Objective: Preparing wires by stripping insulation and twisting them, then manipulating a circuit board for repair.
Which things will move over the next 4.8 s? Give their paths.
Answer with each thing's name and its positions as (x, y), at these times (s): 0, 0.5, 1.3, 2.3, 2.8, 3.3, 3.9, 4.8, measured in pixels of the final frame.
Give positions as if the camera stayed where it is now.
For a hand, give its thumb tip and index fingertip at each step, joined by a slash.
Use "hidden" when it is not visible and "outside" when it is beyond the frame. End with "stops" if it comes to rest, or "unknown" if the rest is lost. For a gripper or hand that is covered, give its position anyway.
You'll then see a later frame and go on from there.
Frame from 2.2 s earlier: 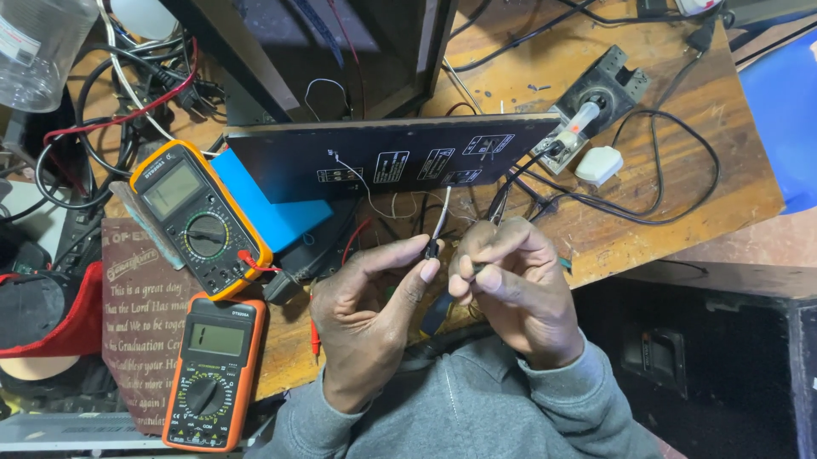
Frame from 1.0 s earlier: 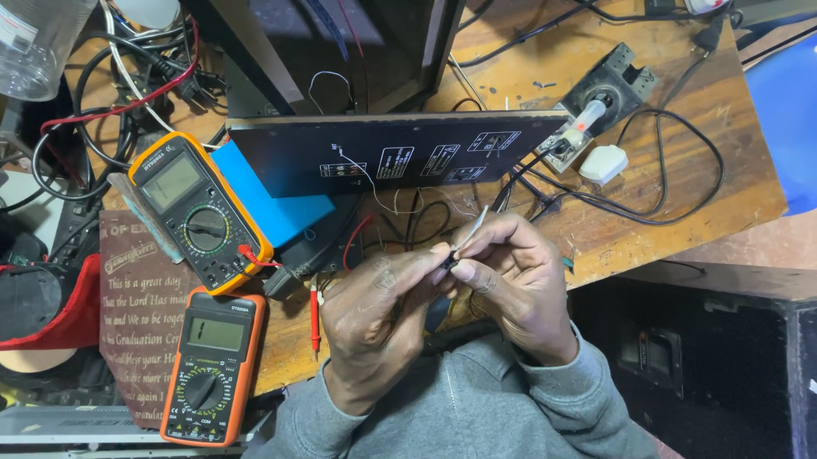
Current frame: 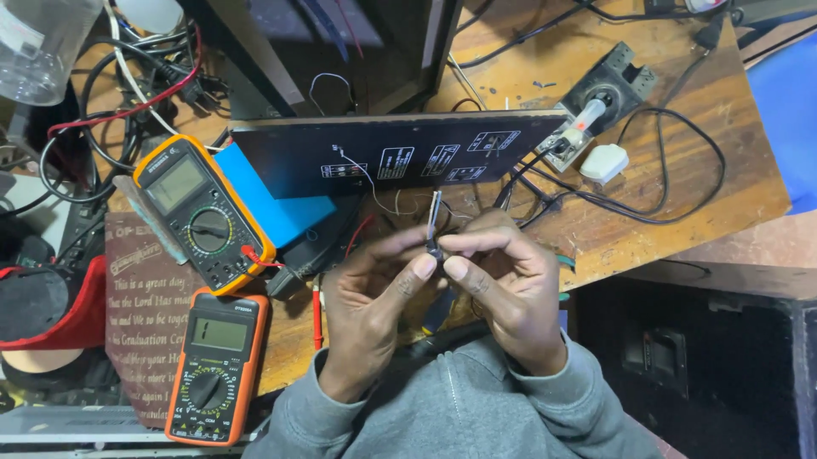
small black connector with short wires: (433, 247) (451, 252) (507, 211) (492, 206) (501, 201) (516, 190) (520, 191) hidden
left hand: (430, 263)/(429, 231) (438, 261)/(443, 248) (513, 144)/(494, 141) (461, 132)/(495, 119) (449, 142)/(498, 121) (479, 161)/(496, 124) (495, 147)/(493, 126) (449, 162)/(492, 124)
right hand: (449, 262)/(446, 246) (451, 266)/(450, 255) (509, 216)/(521, 226) (497, 218)/(511, 224) (503, 209)/(517, 218) (518, 200)/(533, 208) (519, 202)/(534, 212) (488, 172)/(505, 183)

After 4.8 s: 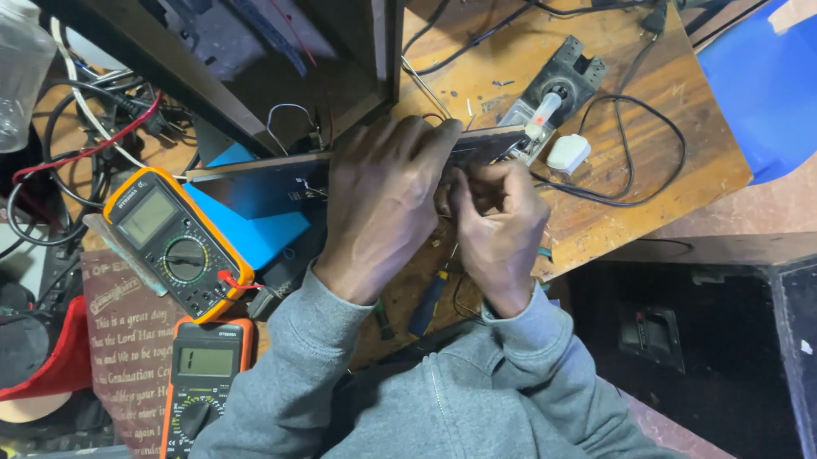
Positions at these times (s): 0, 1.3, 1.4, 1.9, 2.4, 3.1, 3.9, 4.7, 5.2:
black speaker back panel with circuit board: (354, 170) (355, 168) (352, 167) (356, 162) (356, 164) (366, 193) (363, 236) stops
left hand: (415, 167)/(451, 126) (416, 170)/(444, 148) (422, 159)/(445, 140) (445, 149)/(448, 124) (440, 142)/(447, 119) (450, 169)/(453, 149) (450, 254)/(450, 249) (456, 244)/(452, 248) (450, 245)/(453, 233)
right hand: (455, 172)/(472, 182) (475, 168)/(474, 174) (473, 170)/(473, 172) (493, 148)/(526, 107) (457, 148)/(500, 105) (491, 179)/(513, 170) (481, 252)/(462, 248) (481, 224)/(485, 247) (469, 246)/(464, 243)

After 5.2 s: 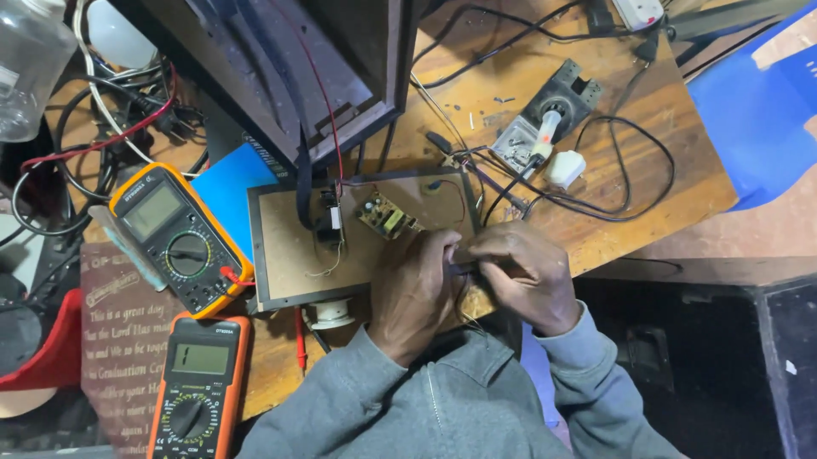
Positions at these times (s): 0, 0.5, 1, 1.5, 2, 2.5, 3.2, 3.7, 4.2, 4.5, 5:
small black connector with short wires: hidden hidden hidden (446, 256) (442, 258) (448, 255) (471, 264) stops
small jack board with black cable: (458, 159) (458, 159) (458, 159) (458, 159) (458, 159) (458, 159) (458, 159) (463, 187) (468, 218) (461, 216) (446, 211)
left hand: (450, 249)/(453, 238) (460, 255)/(469, 247) (453, 252)/(463, 240) (387, 270)/(385, 265) (373, 284)/(369, 282) (396, 293)/(399, 293) (410, 287)/(415, 287) (424, 281)/(419, 276) (460, 266)/(457, 247) (466, 276)/(455, 234) (455, 263)/(431, 207)
right hand: (468, 251)/(463, 247) (466, 242)/(468, 246) (640, 184)/(639, 184) (487, 241)/(486, 238) (441, 262)/(446, 257) (456, 243)/(465, 253) (504, 190)/(503, 201) (521, 117)/(513, 131) (471, 248)/(480, 253) (477, 238)/(471, 249) (466, 275)/(468, 269)

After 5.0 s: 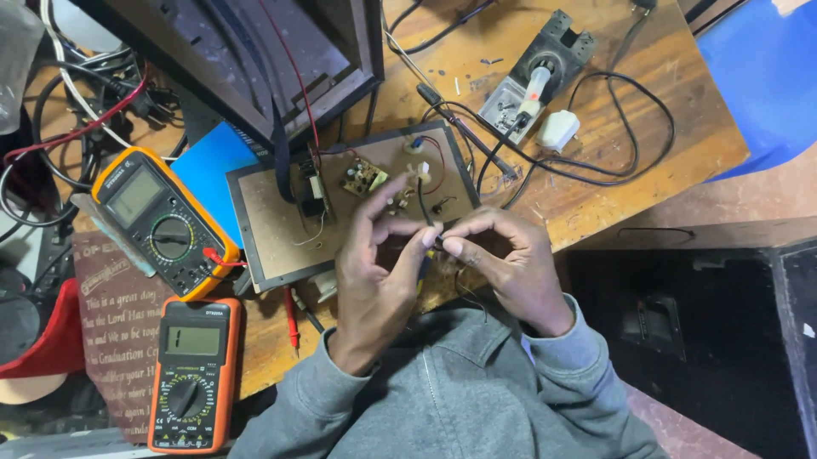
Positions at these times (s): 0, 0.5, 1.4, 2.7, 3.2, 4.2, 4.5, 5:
small jack board with black cable: (420, 176) (402, 207) hidden hidden hidden hidden hidden hidden
left hand: (430, 229)/(401, 171) (439, 243)/(439, 235) (444, 215)/(443, 216) (433, 224)/(436, 219) (433, 227)/(435, 221) (436, 216)/(438, 214) (439, 218)/(440, 218) (435, 211)/(437, 215)
right hand: (446, 242)/(448, 236) (452, 228)/(453, 232) (453, 216)/(454, 212) (461, 211)/(472, 191) (446, 244)/(438, 221) (455, 223)/(449, 212) stops

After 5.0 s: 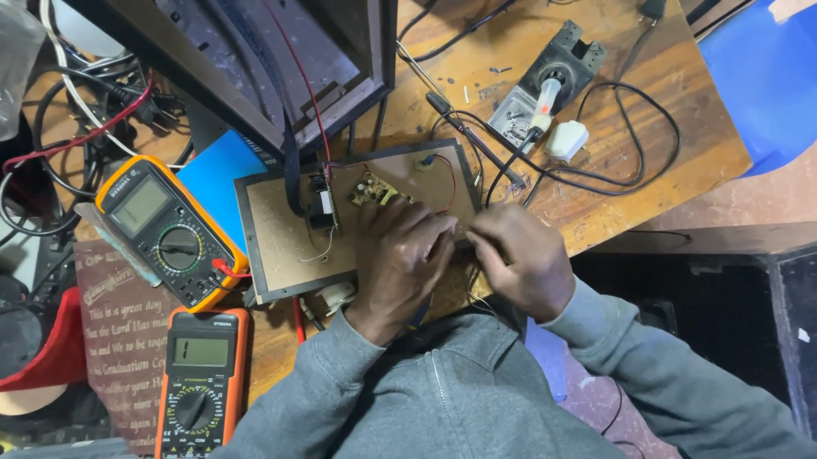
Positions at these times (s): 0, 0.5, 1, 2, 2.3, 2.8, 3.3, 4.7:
left hand: (449, 224)/(451, 227) (452, 227)/(453, 227) (452, 230)/(452, 230) (456, 227)/(456, 227) (455, 234)/(457, 234) (460, 230)/(463, 230) (446, 230)/(452, 232) (456, 245)/(443, 231)
right hand: (466, 235)/(464, 225) (471, 222)/(464, 229) (476, 232)/(463, 227) (478, 245)/(466, 230) (475, 226)/(479, 229) (482, 230)/(471, 226) (483, 213)/(473, 228) (468, 239)/(456, 249)

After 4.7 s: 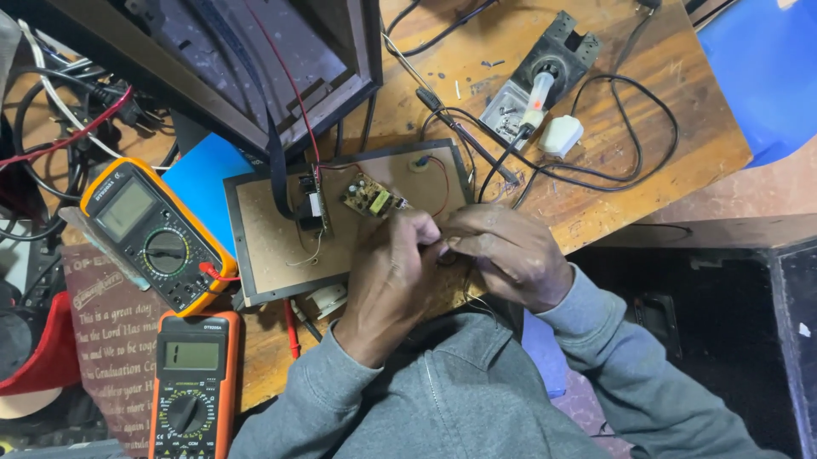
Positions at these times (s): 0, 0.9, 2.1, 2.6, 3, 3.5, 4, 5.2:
soldering iron with pale handle: (536, 99) (536, 99) (536, 99) (536, 99) (536, 99) (536, 99) (536, 99) (595, 101)
left hand: (444, 246)/(431, 233) (441, 236)/(442, 233) (443, 229)/(442, 234) (436, 222)/(439, 232) (436, 229)/(437, 230) (432, 225)/(436, 230) (436, 227)/(436, 225) (434, 218)/(434, 225)
right hand: (455, 242)/(443, 252) (452, 244)/(475, 227) (455, 232)/(457, 237) (453, 233)/(450, 226) (459, 218)/(454, 214) (459, 222)/(460, 227) (463, 233)/(450, 222) (598, 105)/(599, 87)

